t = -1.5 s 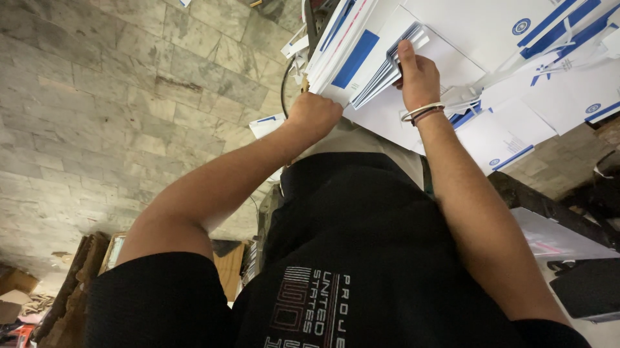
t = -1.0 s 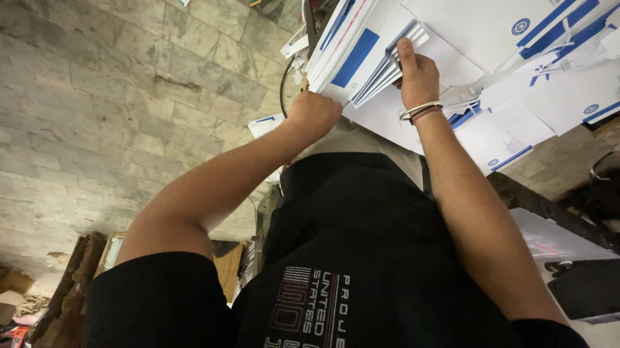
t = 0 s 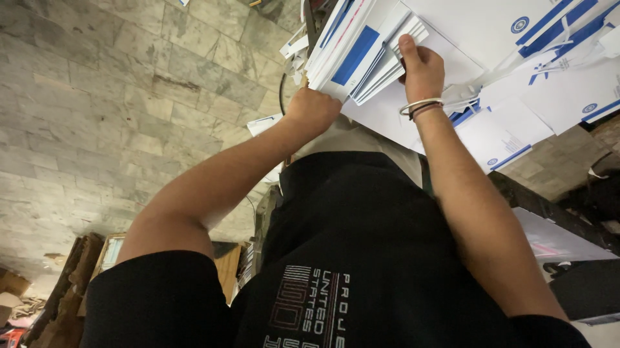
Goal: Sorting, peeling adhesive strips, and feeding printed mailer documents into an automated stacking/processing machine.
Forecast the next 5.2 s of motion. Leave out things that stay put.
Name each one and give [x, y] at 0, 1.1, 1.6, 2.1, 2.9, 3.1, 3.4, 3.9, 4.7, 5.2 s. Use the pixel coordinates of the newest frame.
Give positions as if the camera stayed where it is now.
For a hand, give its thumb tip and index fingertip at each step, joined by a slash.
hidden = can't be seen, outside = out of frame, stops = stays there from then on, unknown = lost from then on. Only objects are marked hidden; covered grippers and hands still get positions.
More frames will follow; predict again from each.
stack of blue-and-white die-cut sheets: [484, 68] [480, 64] [484, 63] [485, 61] [479, 51] [477, 51] [467, 45] [484, 55] [475, 15] [460, 1]
bunch of white paper offcut tabs: [387, 66] [384, 71] [386, 68] [387, 64] [390, 52] [386, 50] hidden hidden hidden hidden
tangle of thin paper trim scraps: hidden hidden hidden hidden hidden hidden hidden [569, 55] outside outside
left hand: [325, 111]/[324, 114] [325, 114]/[324, 115] [325, 111]/[326, 113] [325, 110]/[326, 112] [336, 96]/[323, 75] [330, 91]/[316, 65] [332, 74]/[316, 57] [360, 77]/[342, 42] [492, 36]/outside outside
right hand: [404, 38]/[404, 61] [386, 38]/[405, 28] [403, 43]/[415, 23] [406, 38]/[423, 17] [409, 37]/[413, 17] [404, 37]/[422, 4] [417, 32]/[423, 20] [433, 171]/[441, 170] [574, 76]/[585, 76] [560, 64]/[572, 58]

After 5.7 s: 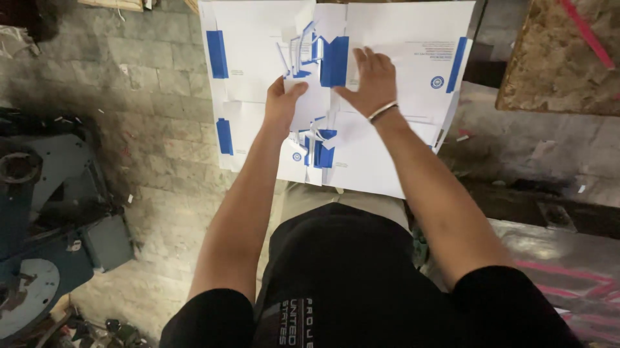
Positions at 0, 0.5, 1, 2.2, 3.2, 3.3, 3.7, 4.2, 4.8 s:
tangle of thin paper trim scraps: [300, 56] [310, 48] [322, 64] [301, 35] hidden hidden hidden hidden hidden
printed envelope blank with blue flap: [397, 60] [397, 60] [397, 60] [392, 58] [260, 40] [290, 43] [406, 67] [333, 87] [437, 186]
small white paper scrap: hidden hidden hidden hidden hidden hidden [389, 190] [352, 235] hidden
left hand: [305, 86]/[304, 77] [309, 70]/[285, 40] [326, 48]/[323, 49] [329, 47]/[309, 40] [159, 58]/[158, 44] [181, 62]/[184, 51] [243, 84]/[249, 70] [213, 113]/[218, 104] [275, 198]/[287, 192]
right hand: [340, 87]/[361, 48] [337, 71]/[341, 70] [342, 76]/[343, 70] [368, 98]/[383, 76] [369, 107]/[387, 79] [372, 127]/[371, 92] [406, 170]/[408, 170] [368, 222]/[377, 210] [388, 262]/[402, 233]

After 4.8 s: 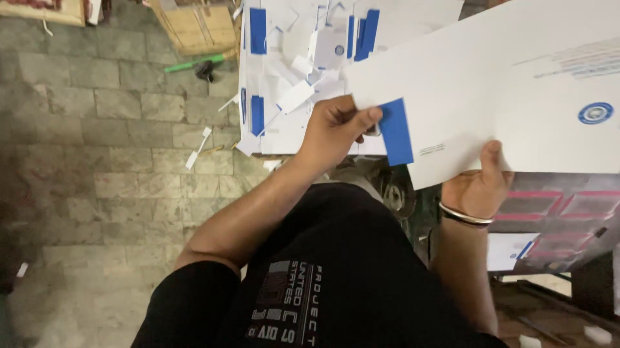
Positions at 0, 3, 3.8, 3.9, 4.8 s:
stack of blue-and-white die-cut sheets: [334, 58] [334, 58] [330, 100] [327, 103] [312, 90]
left hand: [378, 115]/[378, 118] [370, 177]/[365, 153] [263, 149]/[252, 134] [262, 145]/[251, 132] [305, 130]/[296, 116]

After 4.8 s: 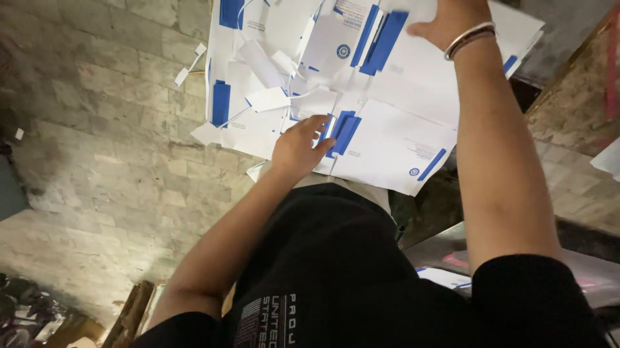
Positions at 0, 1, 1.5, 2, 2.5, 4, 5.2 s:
stack of blue-and-white die-cut sheets: [354, 92] [367, 80] [383, 77] [376, 87] [368, 88] [368, 80] [376, 72]
left hand: [332, 142]/[327, 120] [433, 81]/[464, 47] [423, 72]/[449, 49] [460, 47]/outside [470, 70]/[476, 33] [482, 90]/[497, 68] unknown
right hand: [412, 32]/outside [432, 62]/[441, 47] [527, 137]/[536, 104] [541, 68]/[545, 57] [548, 77]/[527, 81] [543, 88]/[507, 91] [557, 39]/[597, 21]

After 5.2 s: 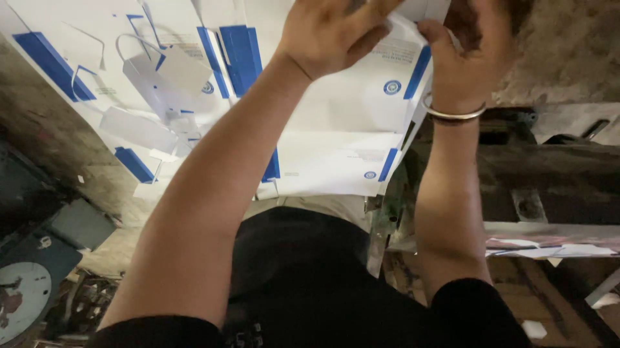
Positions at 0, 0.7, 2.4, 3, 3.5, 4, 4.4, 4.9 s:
right hand: [425, 18]/outside [411, 18]/outside [395, 178]/[414, 163] [391, 151]/[406, 131] [395, 180]/[405, 157] [386, 199]/[398, 192] [377, 198]/[399, 187] [370, 203]/[383, 185]

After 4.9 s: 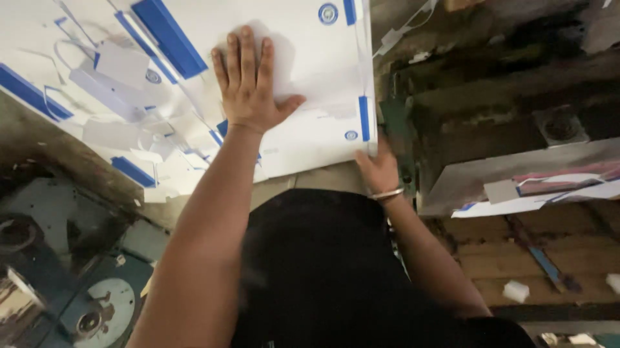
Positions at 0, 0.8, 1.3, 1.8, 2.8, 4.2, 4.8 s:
stack of blue-and-white die-cut sheets: [208, 97] [212, 91] [205, 103] [207, 96] [215, 95] [217, 112] [217, 112]
bunch of white paper edge strips: hidden [377, 104] [360, 143] [365, 136] [371, 127] [361, 136] [347, 149]
right hand: [357, 149]/[370, 129] [382, 128]/[371, 136] [340, 171]/[363, 149] [366, 150]/[356, 140] [368, 151]/[354, 149] [420, 88]/[365, 55] [334, 114]/[350, 87]

